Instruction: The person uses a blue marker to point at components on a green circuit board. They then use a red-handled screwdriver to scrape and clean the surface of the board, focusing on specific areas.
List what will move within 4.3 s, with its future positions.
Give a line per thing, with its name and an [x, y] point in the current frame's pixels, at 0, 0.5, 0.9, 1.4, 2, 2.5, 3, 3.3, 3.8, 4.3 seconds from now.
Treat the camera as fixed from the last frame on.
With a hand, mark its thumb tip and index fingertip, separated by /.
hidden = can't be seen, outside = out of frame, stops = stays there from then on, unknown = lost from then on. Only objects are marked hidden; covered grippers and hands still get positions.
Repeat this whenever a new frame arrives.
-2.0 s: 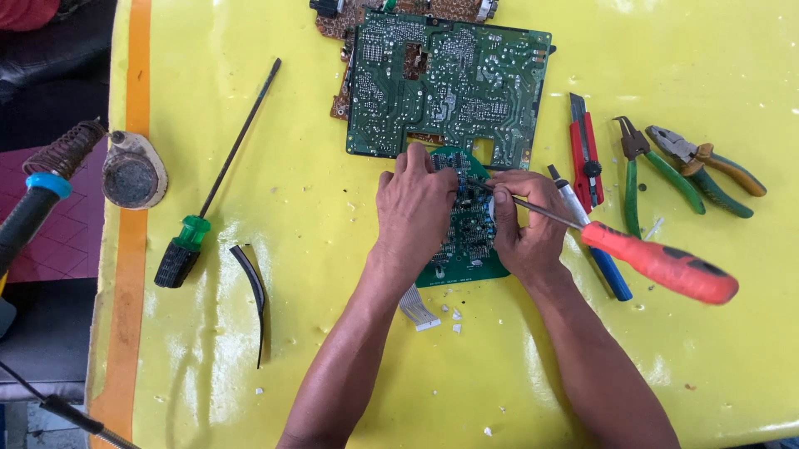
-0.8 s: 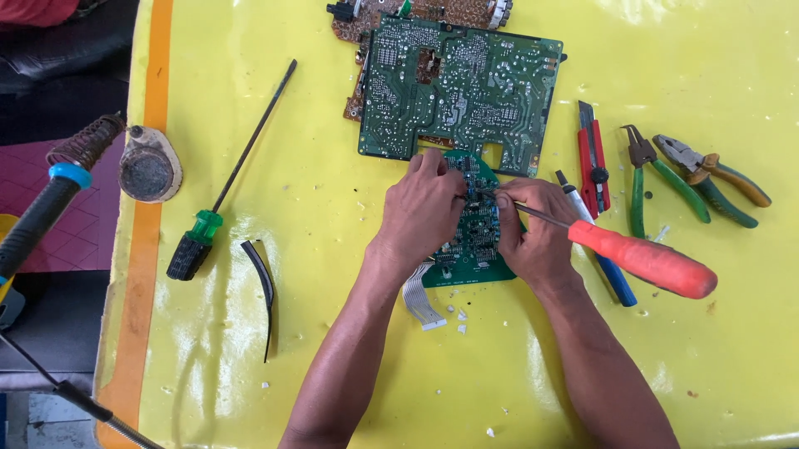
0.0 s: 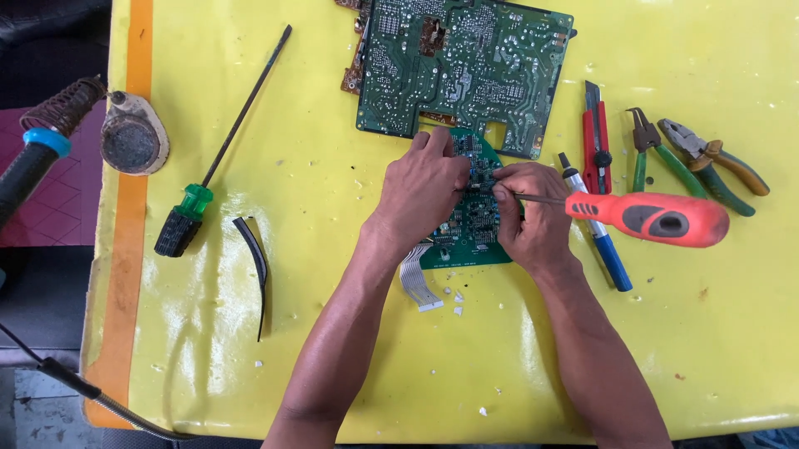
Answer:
red-handled screwdriver: [598, 207] [601, 216] [616, 234] [592, 244] [601, 249] [596, 255] [578, 270] [580, 264] stops
left hand: [453, 193]/[456, 186] [446, 197]/[458, 185] [447, 199]/[453, 181] [434, 215]/[426, 211] [436, 217]/[438, 210] [443, 213]/[438, 201] [439, 205]/[438, 186] [425, 197]/[429, 187] [431, 191]/[434, 183] [437, 189]/[434, 183]
right hand: [499, 187]/[501, 189] [505, 189]/[502, 189] [494, 199]/[493, 198] [481, 208]/[482, 209] [489, 211]/[492, 209] [487, 212]/[490, 213] [480, 210]/[483, 209] [479, 207]/[482, 209] [484, 204]/[485, 205] [484, 202]/[485, 203]

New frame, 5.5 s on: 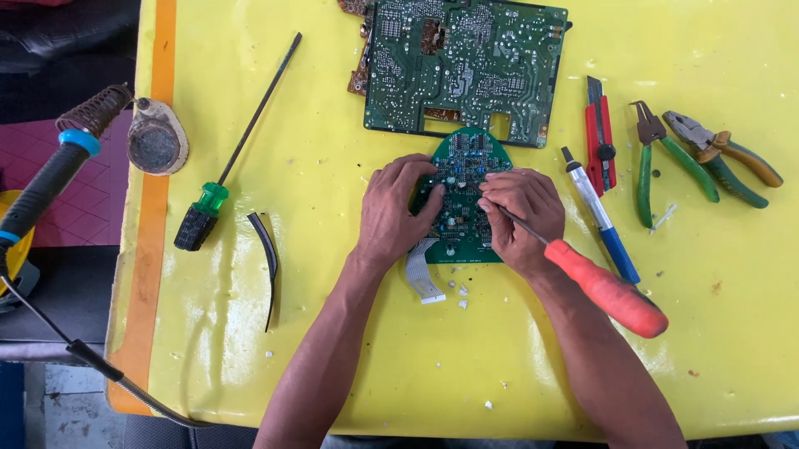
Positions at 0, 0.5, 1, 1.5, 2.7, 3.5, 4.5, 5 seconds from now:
red-handled screwdriver: [571, 263] [596, 252] [588, 253] [593, 247] [603, 238] [613, 238] [623, 236] [618, 233]
left hand: [440, 187]/[436, 169] [435, 174]/[436, 161] [435, 184]/[438, 162] [433, 182]/[437, 176] [450, 201]/[442, 194] [448, 208]/[447, 202] [451, 199]/[447, 191] [450, 194]/[446, 188]
right hand: [478, 198]/[484, 199] [487, 197]/[490, 198] [487, 197]/[491, 200] [490, 195]/[495, 198] [497, 199]/[499, 202] [508, 198]/[508, 200] [520, 189]/[518, 189] [520, 191]/[517, 193]

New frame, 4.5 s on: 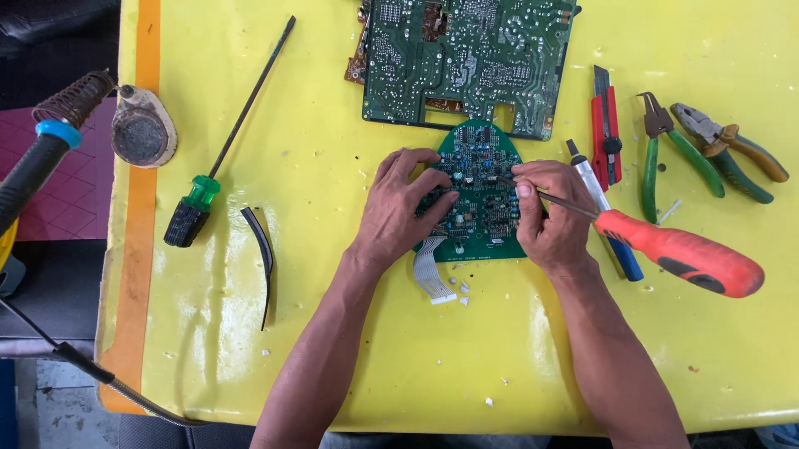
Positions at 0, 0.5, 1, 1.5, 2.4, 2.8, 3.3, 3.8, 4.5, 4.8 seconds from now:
red-handled screwdriver: [629, 232] [625, 229] [615, 228] [614, 226] [624, 224] [615, 227] [626, 218] [642, 178] [616, 202] [625, 192]
left hand: [452, 192]/[448, 184] [451, 187]/[447, 181] [451, 187]/[444, 162] [450, 183]/[449, 157] [453, 184]/[449, 172] [453, 183]/[449, 171] [456, 183]/[446, 171] [454, 184]/[455, 144] [453, 182]/[452, 142] [449, 168]/[453, 144]
right hand: [524, 183]/[522, 182] [524, 184]/[521, 187] [521, 175]/[519, 175] [519, 170]/[521, 168] [515, 174]/[516, 173] [512, 173]/[514, 175] [514, 174]/[515, 177] [517, 148]/[516, 152] [508, 153]/[508, 153] [511, 153]/[510, 153]

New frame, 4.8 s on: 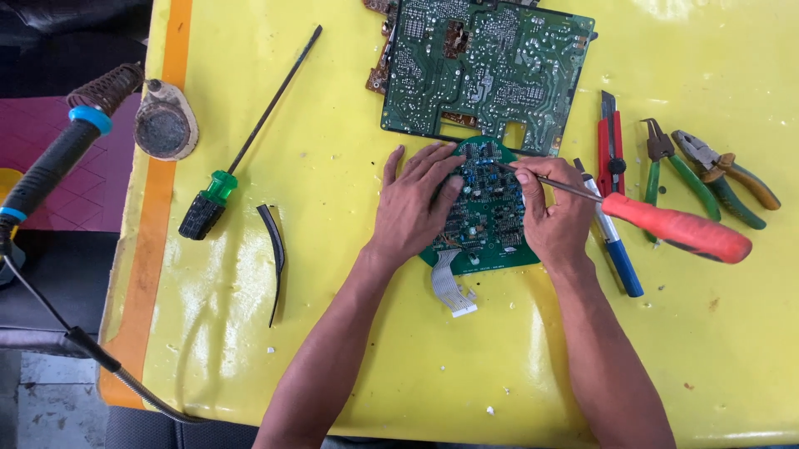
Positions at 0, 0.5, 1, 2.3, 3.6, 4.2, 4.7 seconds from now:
red-handled screwdriver: [628, 211] [622, 206] [619, 214] [620, 174] [636, 166] [627, 171] [634, 162]
small rounded green circuit board with ribbon cable: [484, 208] [481, 207] [481, 207] [483, 165] stops
left hand: [460, 180]/[465, 157] [460, 165]/[462, 161] [461, 161]/[461, 158] [479, 157]/[465, 116] [451, 166]/[446, 148] [446, 176]/[451, 164] [448, 183]/[456, 173]
right hand: [520, 169]/[519, 169] [519, 167]/[515, 169] [516, 168]/[516, 169] [524, 128]/[522, 129] [531, 140]/[530, 146] [528, 145]/[524, 154] [526, 150]/[518, 161]

